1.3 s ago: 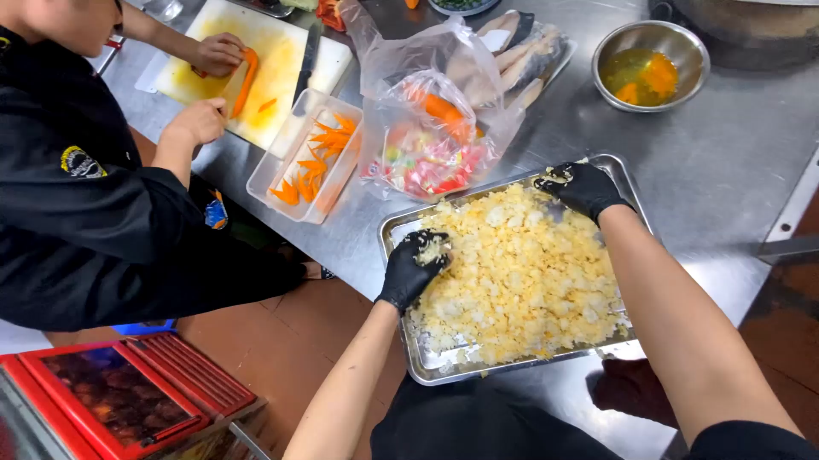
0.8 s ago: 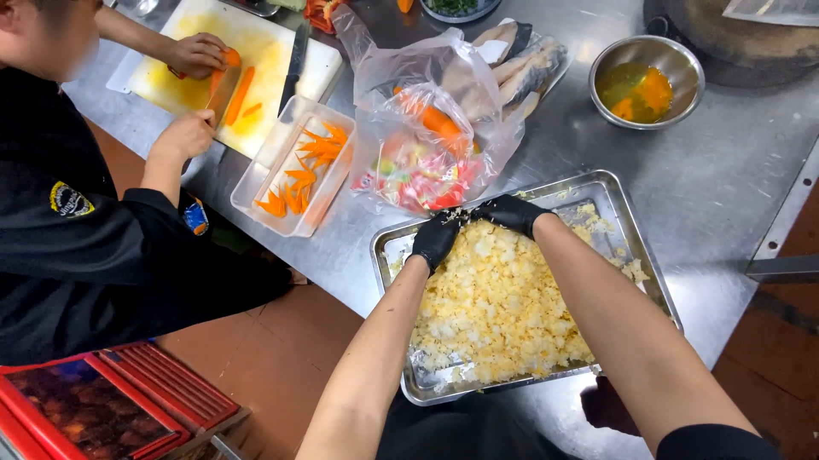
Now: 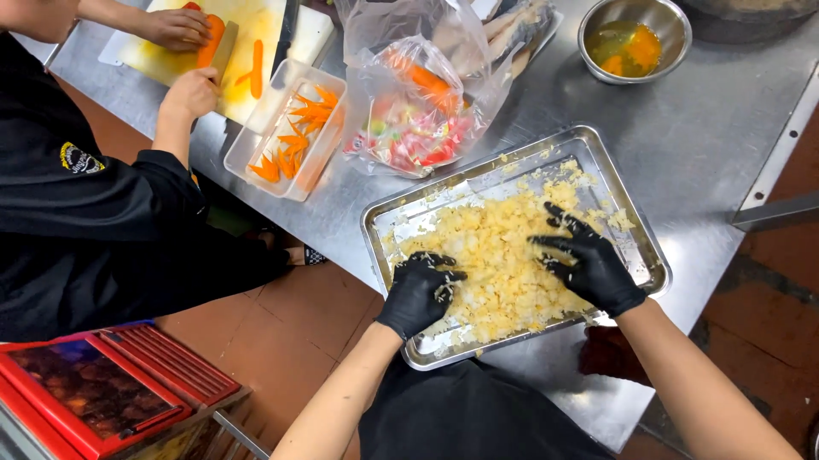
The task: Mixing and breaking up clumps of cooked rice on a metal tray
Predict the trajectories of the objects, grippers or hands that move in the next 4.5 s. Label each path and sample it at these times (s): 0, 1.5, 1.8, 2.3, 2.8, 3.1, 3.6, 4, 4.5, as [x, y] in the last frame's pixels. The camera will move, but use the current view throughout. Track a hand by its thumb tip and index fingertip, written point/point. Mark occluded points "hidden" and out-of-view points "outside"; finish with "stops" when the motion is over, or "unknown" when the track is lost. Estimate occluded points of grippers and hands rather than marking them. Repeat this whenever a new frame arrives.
left hand: [453, 291]/[463, 282] [466, 293]/[468, 230] [441, 301]/[422, 237] [446, 295]/[435, 243] [437, 254]/[426, 234] [456, 237]/[433, 269] [438, 229]/[435, 239] [448, 238]/[447, 220] [462, 307]/[478, 251]
right hand: [539, 263]/[531, 242] [569, 219]/[579, 211] [586, 230]/[584, 210] [561, 219]/[576, 216] [530, 259]/[555, 213] [547, 252]/[551, 229] [529, 267]/[538, 223] [576, 245]/[567, 218] [506, 240]/[507, 207]

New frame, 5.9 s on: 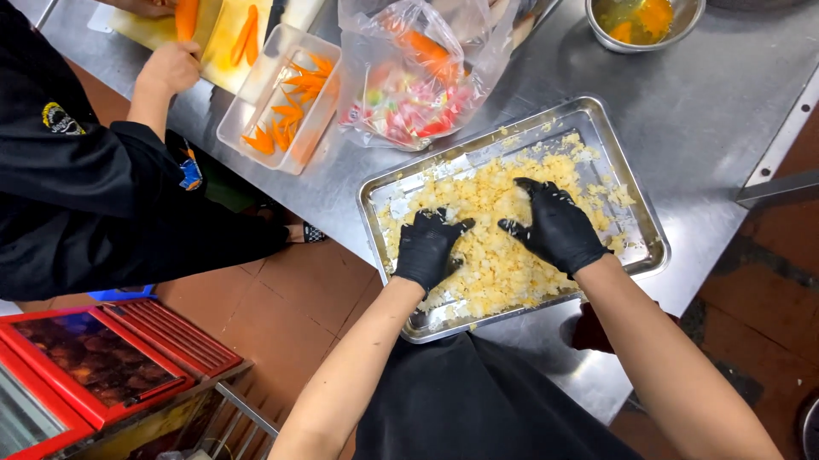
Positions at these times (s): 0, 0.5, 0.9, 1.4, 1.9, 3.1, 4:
yellow cooked rice: [496, 233] [491, 238] [490, 230] [506, 229] [504, 225] [504, 216] [508, 206]
left hand: [456, 264]/[468, 225] [444, 251]/[441, 205] [418, 271]/[411, 271] [423, 274]/[422, 279] [472, 256]/[440, 280] [482, 239]/[483, 186] [485, 223]/[471, 189]
right hand: [506, 225]/[516, 182] [528, 221]/[528, 187] [564, 222]/[573, 199] [602, 255]/[611, 239] [566, 247]/[567, 253] [515, 212]/[536, 201] [509, 249]/[513, 209]

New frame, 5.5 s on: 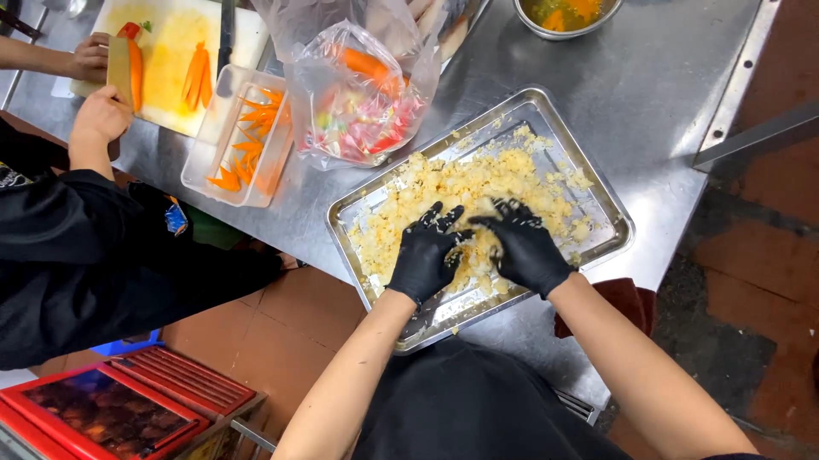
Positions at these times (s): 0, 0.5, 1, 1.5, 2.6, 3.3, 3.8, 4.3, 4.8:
yellow cooked rice: [467, 211] [472, 222] [456, 228] [454, 230] [467, 227] [464, 236] [464, 234] [459, 229] [459, 228]
left hand: [455, 257]/[464, 242] [400, 275]/[408, 242] [402, 234]/[402, 237] [409, 249]/[389, 235] [397, 222]/[369, 217] [440, 221]/[419, 197] [426, 231]/[408, 205] [408, 270]/[437, 231] [421, 254]/[417, 236]
right hand: [496, 253]/[473, 223] [592, 214]/[599, 198] [524, 192]/[507, 211] [490, 207]/[480, 222] [513, 167]/[523, 156] [451, 193]/[469, 172] [500, 192]/[498, 162] [496, 233]/[487, 222] [469, 223]/[466, 198]

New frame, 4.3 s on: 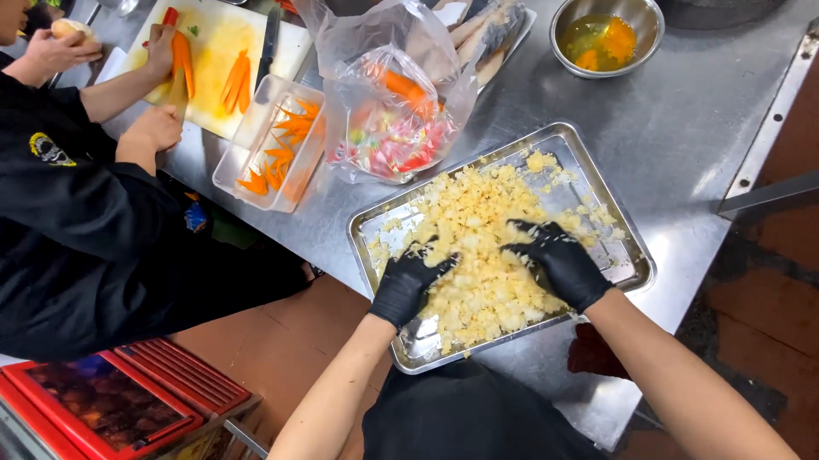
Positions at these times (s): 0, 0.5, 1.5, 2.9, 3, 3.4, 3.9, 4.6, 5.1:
left hand: [425, 288]/[458, 252] [440, 273]/[437, 255] [423, 274]/[439, 244] [424, 279]/[420, 268] [429, 281]/[419, 268] [480, 276]/[468, 248] [502, 284]/[511, 279] [486, 283]/[502, 266] [456, 280]/[461, 262]
right hand: [518, 261]/[510, 249] [493, 248]/[492, 224] [516, 261]/[522, 223] [519, 331]/[508, 277] [520, 328]/[508, 285] [524, 260]/[520, 226] [544, 287]/[559, 239] [547, 254]/[561, 234] [517, 253]/[511, 231]

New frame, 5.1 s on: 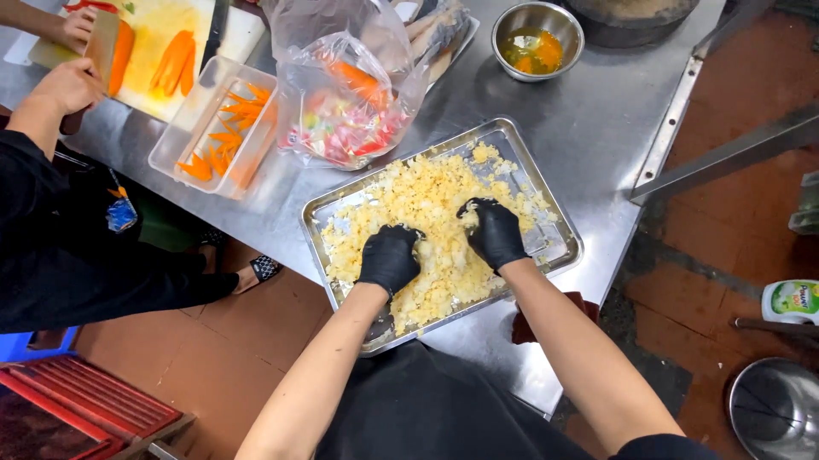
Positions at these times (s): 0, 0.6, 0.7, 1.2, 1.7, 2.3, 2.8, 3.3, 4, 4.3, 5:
left hand: [413, 255]/[418, 239] [391, 258]/[398, 243] [402, 256]/[407, 230] [424, 261]/[426, 247] [428, 244]/[422, 232] [417, 240]/[421, 226] [373, 233]/[358, 217] [392, 198]/[375, 182] [406, 228]/[401, 221] [361, 214]/[344, 214] [389, 174]/[387, 181]
right hand: [470, 229]/[464, 209] [464, 232]/[461, 205] [467, 233]/[478, 186] [476, 225]/[480, 201] [468, 222]/[482, 205] [462, 221]/[469, 197] [494, 175]/[496, 158] [445, 211]/[434, 188] [494, 204]/[492, 177] [454, 178]/[461, 157] [381, 184]/[395, 179]

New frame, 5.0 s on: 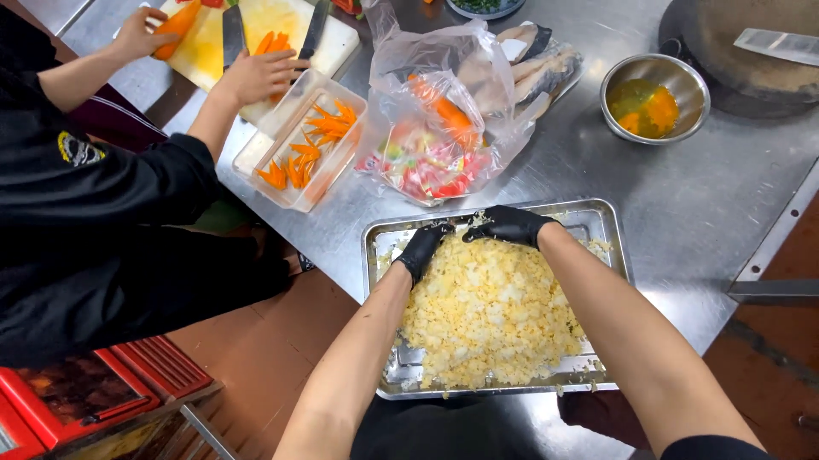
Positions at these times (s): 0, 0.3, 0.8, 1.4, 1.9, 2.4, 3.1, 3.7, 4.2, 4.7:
yellow cooked rice: [489, 307] [488, 323] [497, 318] [488, 325] [463, 331] [471, 323] [472, 321] [478, 322] [492, 321] [503, 303]
left hand: [465, 226]/[459, 228] [485, 273]/[476, 269] [443, 314]/[458, 305] [451, 302]/[452, 276] [462, 335]/[453, 311] [407, 319]/[389, 293] [423, 295]/[412, 276] [458, 295]/[445, 266] [476, 313]/[466, 287] [497, 323]/[511, 289]
right hand: [460, 243]/[470, 232] [498, 311]/[495, 268] [546, 312]/[546, 269] [530, 287]/[535, 258] [492, 305]/[494, 291] [543, 337]/[559, 330] [499, 336]/[479, 336] [479, 294]/[465, 298] [525, 319]/[549, 288] [530, 325]/[538, 296]

